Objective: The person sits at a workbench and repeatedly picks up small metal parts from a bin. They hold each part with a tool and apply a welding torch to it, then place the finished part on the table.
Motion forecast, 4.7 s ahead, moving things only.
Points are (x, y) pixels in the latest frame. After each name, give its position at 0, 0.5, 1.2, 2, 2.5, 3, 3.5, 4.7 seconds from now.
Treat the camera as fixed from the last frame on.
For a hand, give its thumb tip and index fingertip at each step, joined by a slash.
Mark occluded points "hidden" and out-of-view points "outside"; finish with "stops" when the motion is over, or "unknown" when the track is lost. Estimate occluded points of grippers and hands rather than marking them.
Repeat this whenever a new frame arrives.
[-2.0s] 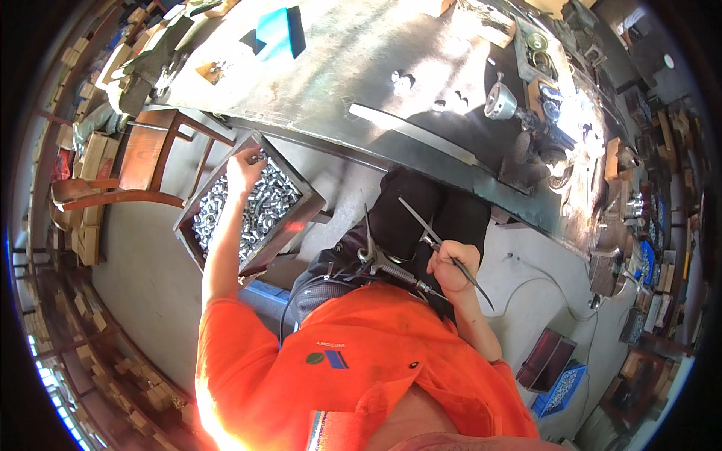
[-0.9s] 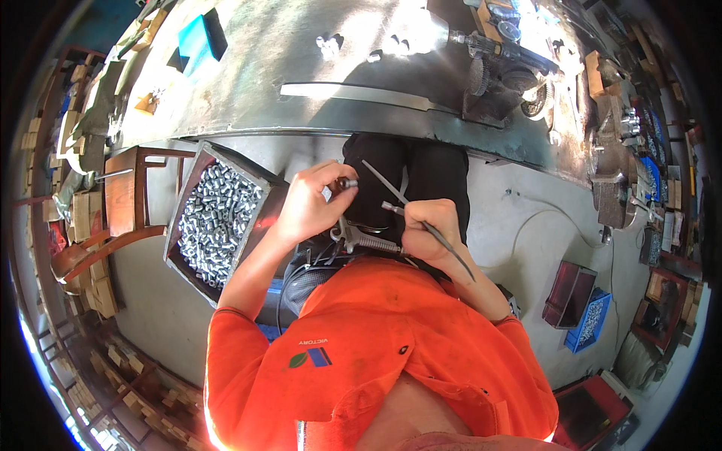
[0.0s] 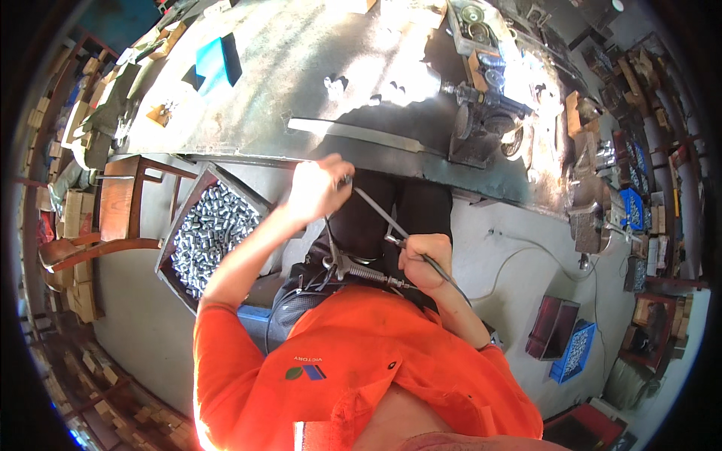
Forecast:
slim round metal file: (411, 242) (426, 242) (418, 238) (405, 247) (391, 246) (394, 244) (403, 262) (415, 246)
short metal plug gauge: (402, 244) (414, 239) (406, 237) (386, 244) (371, 238) (378, 233) (386, 263) (398, 243)
small silver elbow fitting: (344, 180) (348, 103) (337, 91) (337, 91) (337, 91) (337, 91) (337, 91) hidden
small silver elbow fitting: hidden hidden hidden (280, 205) (349, 229) (362, 226) (331, 204) (324, 123)
left hand: (345, 183)/(349, 173) (345, 114)/(350, 100) (213, 203)/(202, 201) (286, 195)/(287, 191) (347, 214)/(353, 222) (365, 231)/(368, 222) (334, 209)/(335, 199) (328, 128)/(327, 118)
right hand: (412, 251)/(420, 260) (418, 250)/(428, 259) (411, 253)/(423, 255) (398, 256)/(409, 260) (381, 257)/(395, 252) (383, 252)/(397, 249) (401, 275)/(416, 278) (410, 257)/(418, 262)

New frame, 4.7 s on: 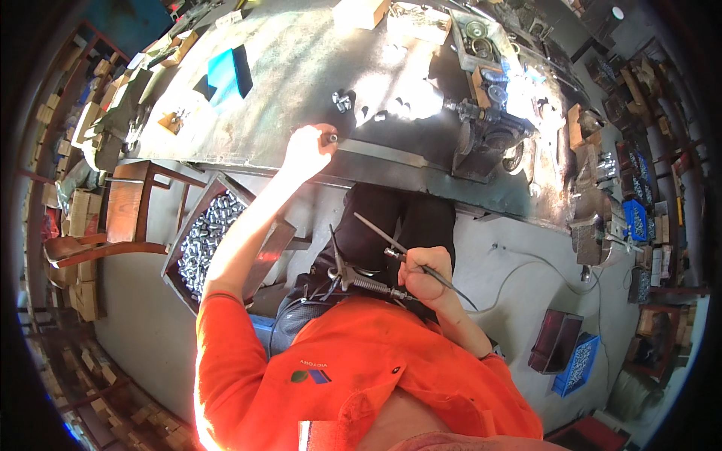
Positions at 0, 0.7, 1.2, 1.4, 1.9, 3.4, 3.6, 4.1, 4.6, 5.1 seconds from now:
slim round metal file: (417, 259) (418, 255) (414, 258) (400, 259) (402, 262) (403, 265) (416, 266) (402, 281) (428, 260) (423, 262)
short metal plug gauge: (400, 256) (403, 253) (400, 254) (390, 259) (385, 257) (387, 255) (397, 257) (382, 273) (412, 256) (407, 259)
small silver elbow fitting: (331, 139) (361, 115) stops
small silver elbow fitting: hidden hidden hidden hidden hidden (375, 245) (355, 223) (348, 227) (326, 184) (321, 140)
left hand: (334, 143)/(334, 133) (223, 182)/(223, 176) (225, 207)/(214, 208) (230, 209)/(221, 207) (222, 207)/(219, 207) (373, 255)/(378, 245) (353, 230)/(357, 221) (346, 235)/(350, 222) (329, 190)/(327, 183) (323, 146)/(327, 135)
right hand: (413, 270)/(420, 275) (411, 265)/(422, 272) (405, 267)/(418, 276) (398, 279)/(408, 282) (391, 277)/(400, 277) (393, 273)/(405, 272) (406, 274)/(419, 274) (392, 294)/(408, 286) (420, 267)/(432, 276) (415, 275)/(425, 279)

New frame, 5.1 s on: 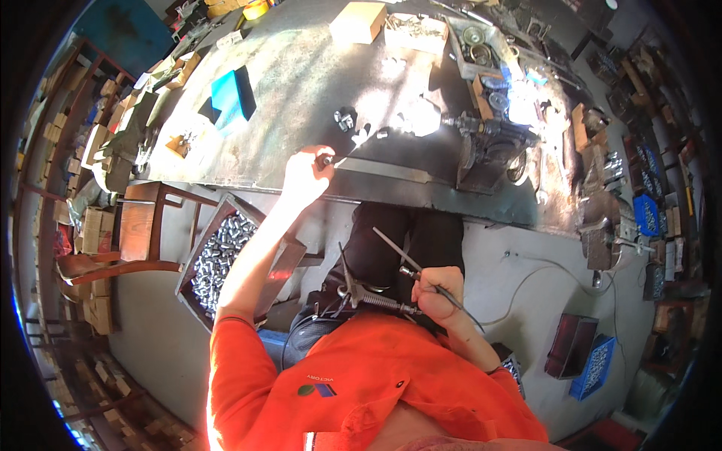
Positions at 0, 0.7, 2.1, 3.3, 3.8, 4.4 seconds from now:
slim round metal file: (430, 277) (438, 278) (411, 283) (428, 279) (419, 294) (444, 271)
short metal plug gauge: (414, 275) (425, 274) (392, 279) (410, 270) (399, 289) (429, 265)
small silver elbow fitting: (325, 160) (359, 132) (359, 132) (359, 132) (359, 132) hidden
small silver elbow fitting: hidden hidden hidden (371, 249) (365, 247) (343, 158)
left hand: (327, 166)/(330, 154) (270, 184)/(269, 174) (266, 223)/(267, 207) (373, 256)/(376, 245) (362, 250)/(368, 240) (344, 162)/(345, 155)
right hand: (423, 290)/(433, 295) (431, 290)/(440, 292) (401, 296)/(413, 296) (418, 288)/(429, 287) (413, 304)/(424, 304) (436, 280)/(445, 286)

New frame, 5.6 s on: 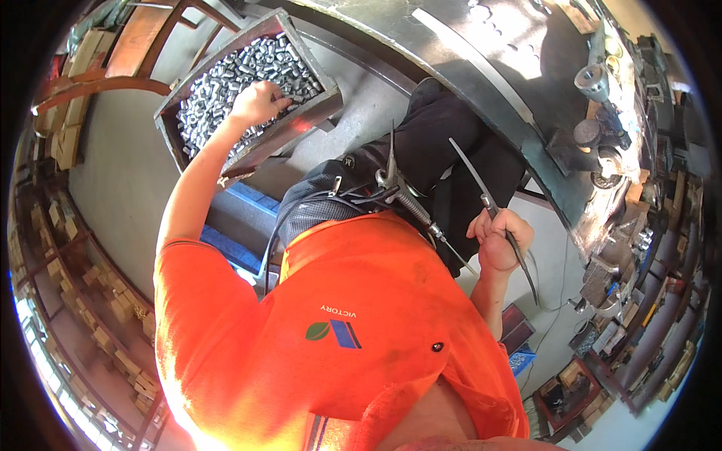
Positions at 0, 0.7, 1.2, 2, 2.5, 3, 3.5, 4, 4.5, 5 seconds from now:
slim round metal file: (501, 219) (498, 215) (501, 229) (487, 218) (476, 230) (466, 235) (424, 218) (353, 199) (354, 212) (357, 217)
short metal plug gauge: (491, 209) (489, 206) (492, 220) (478, 212) (466, 221) (454, 225) (410, 209) (336, 191) (341, 213) (345, 220)
small silver elbow fitting: hidden hidden (271, 83) (281, 150) hidden hidden hidden hidden hidden hidden
left hand: (289, 103)/(277, 101) (285, 99)/(280, 94) (276, 83)/(281, 79) (292, 160)/(297, 151) (291, 176)/(297, 172) (308, 169)/(312, 169) (302, 174)/(306, 172) (296, 177)/(300, 176) (297, 172)/(298, 167) (303, 175)/(304, 171)
right hand: (485, 225)/(496, 239) (485, 220)/(496, 237) (490, 242)/(497, 251) (482, 230)/(489, 249) (470, 237)/(477, 259) (457, 244)/(462, 260) (410, 236)/(427, 238) (352, 213)/(357, 208) (357, 228)/(362, 220) (363, 232)/(366, 225)

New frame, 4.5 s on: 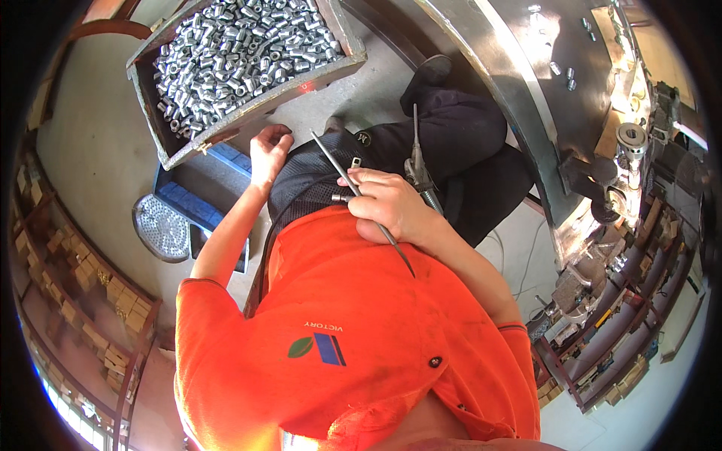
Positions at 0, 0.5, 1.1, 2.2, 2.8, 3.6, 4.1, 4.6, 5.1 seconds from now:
slim round metal file: (362, 201) (366, 206) (406, 187) (354, 201) (359, 202) (375, 204) (382, 205) (381, 205) (376, 212)
short metal plug gauge: (347, 200) (351, 208) (392, 192) (339, 203) (343, 202) (353, 194) (363, 189) (364, 190) (353, 200)
small silver elbow fitting: hidden hidden hidden (273, 184) (276, 173) (274, 148) (272, 158) (271, 169) (269, 166)
left hand: (288, 136)/(289, 131) (295, 141)/(296, 136) (288, 143)/(291, 139) (284, 181)/(285, 179) (287, 171)/(289, 169) (287, 151)/(290, 148) (277, 191)/(286, 165) (277, 183)/(283, 164) (274, 178)/(285, 166)
right hand: (364, 218)/(372, 211) (370, 223)/(377, 218) (410, 206)/(420, 205) (351, 220)/(353, 207) (356, 216)/(360, 207) (371, 214)/(383, 215) (371, 208)/(383, 213) (373, 207)/(381, 212) (367, 220)/(375, 219)

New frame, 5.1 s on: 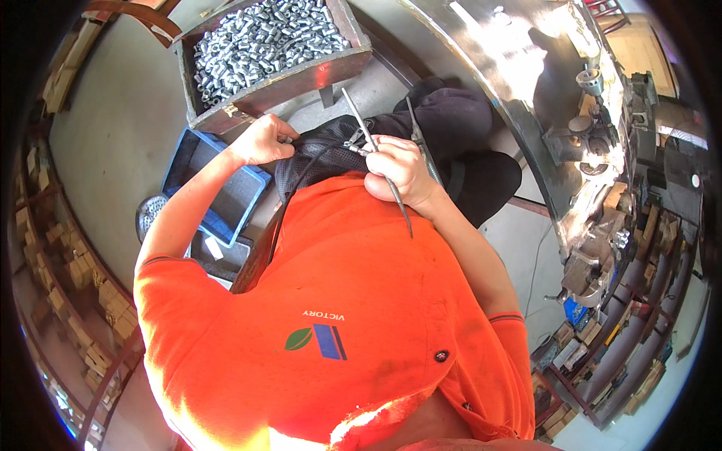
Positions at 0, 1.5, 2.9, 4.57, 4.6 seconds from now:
small silver elbow fitting: (284, 139) hidden (278, 166) hidden hidden
left hand: (288, 148)/(299, 141) (285, 180)/(311, 160) (278, 175)/(296, 160) (282, 132)/(287, 131) (284, 129)/(288, 128)

